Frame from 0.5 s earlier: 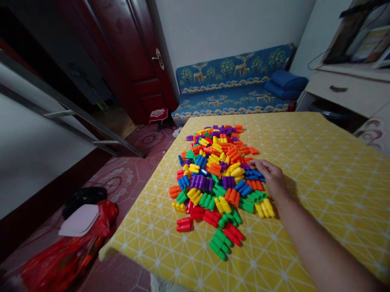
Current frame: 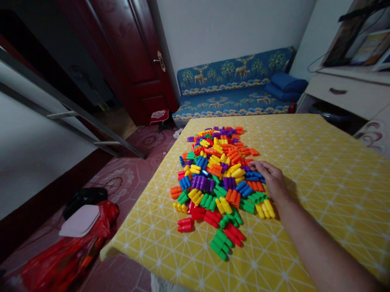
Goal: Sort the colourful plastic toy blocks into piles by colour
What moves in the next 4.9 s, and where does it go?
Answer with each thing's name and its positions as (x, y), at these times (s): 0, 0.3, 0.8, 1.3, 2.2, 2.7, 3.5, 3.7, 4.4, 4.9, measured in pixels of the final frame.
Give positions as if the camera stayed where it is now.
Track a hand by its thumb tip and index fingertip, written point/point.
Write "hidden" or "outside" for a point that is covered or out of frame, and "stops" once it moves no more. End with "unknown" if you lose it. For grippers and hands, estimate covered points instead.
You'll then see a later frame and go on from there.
blue toy block: (255, 176) (255, 176) (255, 176) (255, 176) (255, 176) (266, 200) (260, 202) stops
pile of colourful toy blocks: (217, 178) (217, 178) (217, 178) (217, 178) (213, 171) (211, 175) stops
right hand: (256, 163)/(252, 164) (256, 163)/(252, 164) (265, 163)/(260, 162) (250, 138)/(247, 136) (250, 149)/(247, 149) (258, 169)/(256, 164) (250, 175)/(248, 167) (254, 172)/(250, 166) (241, 160)/(234, 154) (254, 169)/(249, 164)

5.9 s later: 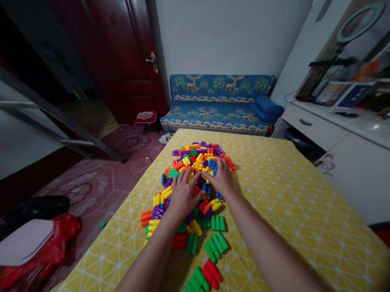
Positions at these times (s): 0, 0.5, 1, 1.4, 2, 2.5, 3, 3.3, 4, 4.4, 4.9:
blue toy block: (213, 166) (221, 193) (224, 198) (230, 181) hidden hidden hidden hidden hidden hidden hidden
left hand: (202, 191)/(200, 173) (201, 183)/(205, 175) (217, 194)/(213, 192) (200, 188)/(200, 174) (202, 195)/(210, 188) (198, 196)/(204, 198) (197, 196)/(203, 199) (198, 197)/(203, 199) (198, 197)/(203, 200) (197, 197)/(203, 199) (212, 196)/(212, 179)
right hand: (203, 170)/(216, 157) (218, 192)/(218, 179) (221, 203)/(223, 197) (227, 197)/(237, 180) (223, 204)/(215, 191) (212, 217)/(208, 206) (230, 179)/(226, 175) (236, 171)/(222, 161) (242, 190)/(240, 187) (237, 171)/(237, 167) (209, 179)/(214, 169)

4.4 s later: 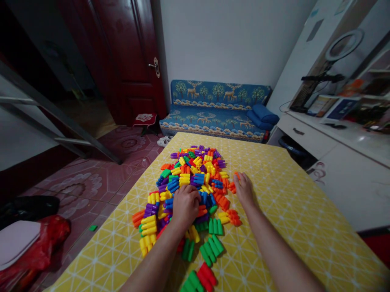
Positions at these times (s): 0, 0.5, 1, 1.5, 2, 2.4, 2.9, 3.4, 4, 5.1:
orange toy block: hidden hidden hidden hidden hidden (223, 190) (225, 188) (235, 183) (240, 159) (242, 158)
left hand: (195, 199)/(200, 202) (209, 199)/(210, 183) (204, 198)/(208, 184) stops
right hand: (234, 175)/(234, 172) (207, 183)/(212, 172) (229, 159)/(224, 158) (212, 158)/(216, 154) (222, 200)/(217, 187) (228, 196)/(220, 190) (228, 192)/(225, 188) (243, 183)/(242, 182) (233, 167)/(237, 161) (219, 182)/(218, 178)

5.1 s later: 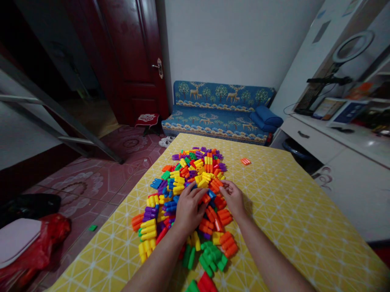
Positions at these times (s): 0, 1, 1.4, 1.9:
orange toy block: (217, 184) (239, 175) (236, 166) (239, 162)
right hand: (221, 186)/(221, 182) (236, 182)/(240, 183) (233, 177)/(234, 174) (230, 178)/(233, 170)

